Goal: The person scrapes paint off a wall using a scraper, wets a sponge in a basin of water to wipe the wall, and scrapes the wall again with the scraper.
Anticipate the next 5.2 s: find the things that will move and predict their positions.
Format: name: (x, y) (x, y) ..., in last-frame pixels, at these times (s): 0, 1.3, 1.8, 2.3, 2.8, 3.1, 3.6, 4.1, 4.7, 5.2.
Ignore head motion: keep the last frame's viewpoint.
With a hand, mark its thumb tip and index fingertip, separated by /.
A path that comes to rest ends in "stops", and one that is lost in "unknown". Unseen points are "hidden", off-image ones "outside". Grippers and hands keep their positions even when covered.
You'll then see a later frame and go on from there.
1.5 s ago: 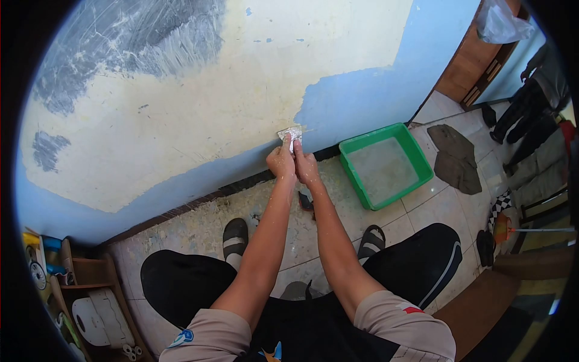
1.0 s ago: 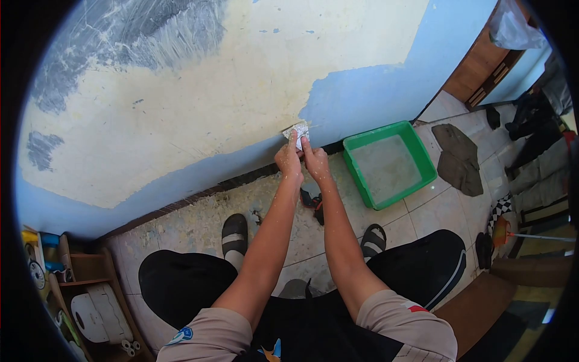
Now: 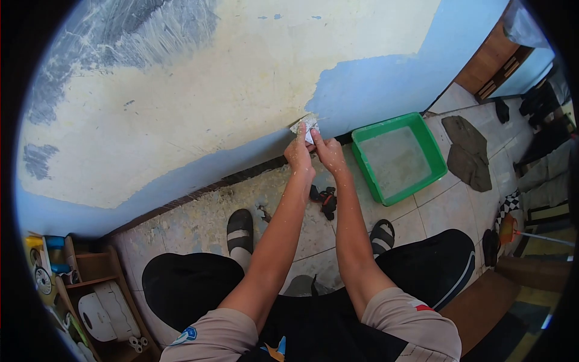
metal paint scraper with wooden handle: (308, 132) (301, 131) (302, 131) (302, 128) (300, 126) (301, 129) (306, 104) (299, 129) stops
left hand: (303, 124)/(309, 134) (301, 124)/(305, 136) (300, 120)/(304, 132) (299, 116)/(302, 129) (297, 123)/(301, 134) (299, 125)/(301, 137) (304, 101)/(306, 116) (296, 124)/(298, 139) (296, 122)/(299, 139) (296, 120)/(301, 134)
right hand: (314, 130)/(316, 149) (307, 131)/(302, 150) (307, 128)/(305, 144) (306, 124)/(303, 144) (304, 126)/(299, 146) (305, 129)/(300, 147) (311, 108)/(302, 131) (303, 129)/(297, 146) stops

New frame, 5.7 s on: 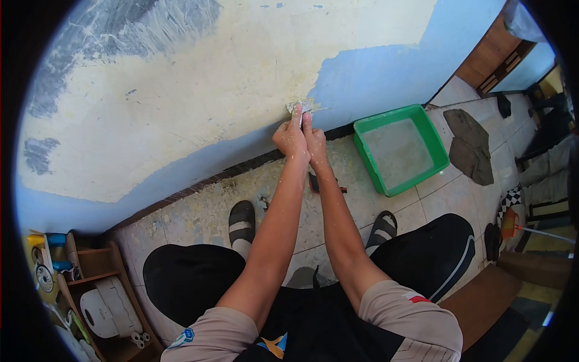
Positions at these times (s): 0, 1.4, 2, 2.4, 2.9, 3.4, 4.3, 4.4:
metal paint scraper with wooden handle: (299, 116) (305, 112) (332, 79) (297, 106) (310, 100) (296, 105) (289, 120) (290, 132)
left hand: (299, 108)/(303, 123) (302, 108)/(305, 121) (333, 81)/(322, 90) (295, 107)/(285, 114) (309, 101)/(297, 104) (296, 108)/(284, 111) (302, 112)/(281, 104) (297, 117)/(276, 99)
right hand: (305, 114)/(302, 137) (309, 113)/(300, 136) (333, 81)/(304, 96) (300, 116)/(272, 109) (306, 103)/(283, 97) (298, 111)/(280, 106) (289, 128)/(271, 134) (283, 137)/(262, 148)

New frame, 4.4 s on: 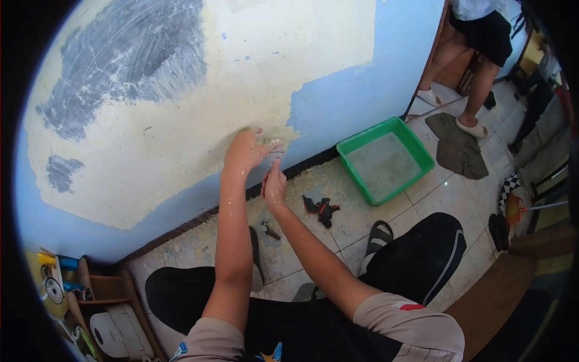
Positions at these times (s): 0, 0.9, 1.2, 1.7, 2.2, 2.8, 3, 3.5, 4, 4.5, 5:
metal paint scraper with wooden handle: (275, 157) (306, 173) (298, 155) (294, 152) (303, 153) (308, 150) (314, 147) (312, 147) (311, 147) (312, 146) (306, 145)
left hand: (275, 143)/(259, 131) (271, 192)/(264, 177) (292, 160)/(284, 158) (299, 149)/(297, 155) (305, 143)/(304, 151) (314, 140)/(311, 150) (321, 156)/(314, 167) (308, 146)/(307, 151) (309, 142)/(310, 146) (308, 141)/(310, 150) (304, 141)/(300, 146)
right hand: (269, 162)/(254, 173) (307, 173)/(298, 181) (301, 156)/(295, 173) (298, 155)/(296, 172) (307, 151)/(308, 168) (311, 150)/(312, 165) (315, 148)/(316, 163) (315, 149)/(317, 165) (314, 149)/(314, 162) (315, 146)/(317, 162) (304, 148)/(296, 162)

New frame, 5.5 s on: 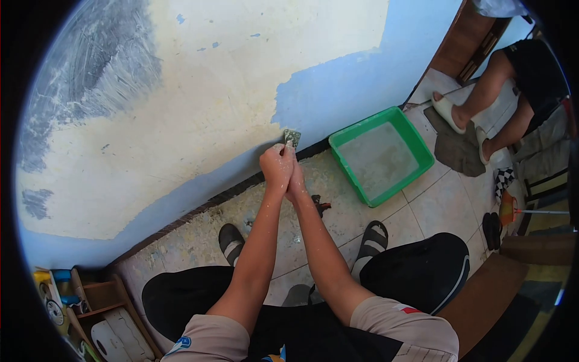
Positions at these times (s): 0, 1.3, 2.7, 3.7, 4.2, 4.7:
metal paint scraper with wooden handle: (291, 142) (286, 143) (286, 130) (278, 143) (279, 138) (276, 144)
left hand: (289, 143)/(285, 147) (285, 143)/(281, 152) (283, 133)/(281, 145) (276, 140)/(279, 156) (277, 137)/(277, 149) (276, 142)/(277, 157)
right hand: (296, 146)/(279, 154) (292, 148)/(284, 171) (287, 138)/(285, 159) (282, 145)/(281, 167) (283, 142)/(280, 166) (283, 146)/(281, 171)

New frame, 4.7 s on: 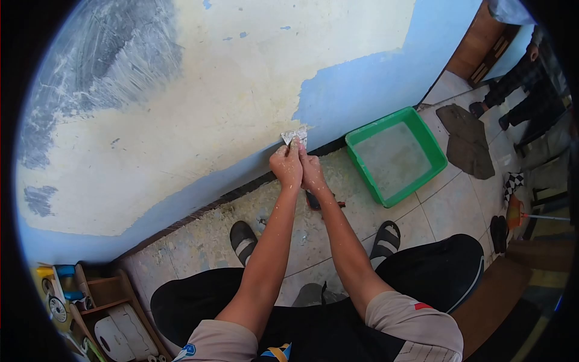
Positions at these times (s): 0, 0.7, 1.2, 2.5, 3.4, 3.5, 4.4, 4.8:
metal paint scraper with wooden handle: (295, 141) (296, 133) (294, 140) (294, 143) (295, 135) (290, 108) (282, 166) (306, 193)
dark gray and orange sponge cloth: (316, 200) (316, 200) (316, 200) (316, 200) (316, 200) (316, 200) (343, 186) (384, 167)
left hand: (295, 139)/(296, 154) (294, 134)/(293, 147) (295, 139)/(293, 153) (293, 140)/(293, 155) (294, 134)/(293, 141) (291, 108)/(292, 118) (277, 147)/(280, 149) (309, 175)/(311, 181)
right hand: (302, 144)/(298, 169) (301, 136)/(296, 161) (299, 144)/(297, 168) (299, 145)/(295, 168) (300, 136)/(294, 162) (296, 114)/(296, 144) (344, 186)/(353, 177) (379, 173)/(386, 157)

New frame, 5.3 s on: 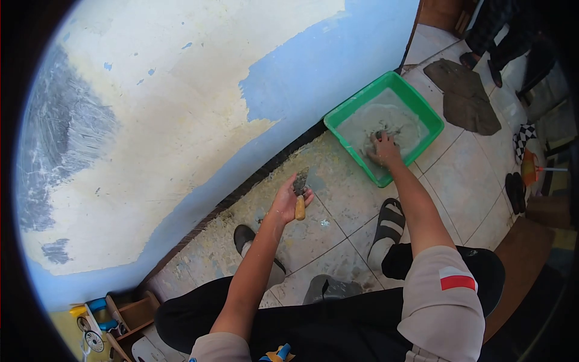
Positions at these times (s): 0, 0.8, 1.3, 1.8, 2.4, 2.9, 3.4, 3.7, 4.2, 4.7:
metal paint scraper with wooden handle: (300, 192) (291, 198) (296, 198) (299, 197) (293, 202) (294, 205) (295, 215) stops
dark gray and orange sponge cloth: (380, 143) (374, 139) (384, 126) (385, 130) (268, 75) (261, 78) (269, 119) (306, 89) (297, 36) (327, 28)
left hand: (291, 171)/(300, 184) (295, 176)/(295, 182) (300, 175)/(301, 181) (304, 176)/(303, 184) (295, 186)/(298, 193) (297, 192)/(299, 196) (300, 199)/(303, 203) (304, 203)/(304, 207) (307, 207)/(305, 211) (306, 201)/(304, 207)
right hand: (372, 153)/(372, 136) (384, 119)/(372, 124) (382, 111)/(386, 111) (386, 112)/(388, 118) (268, 66)/(277, 59) (261, 65)/(269, 62) (269, 109)/(277, 110) (305, 82)/(310, 85) (321, 21)/(327, 25) (342, 13)/(347, 15)

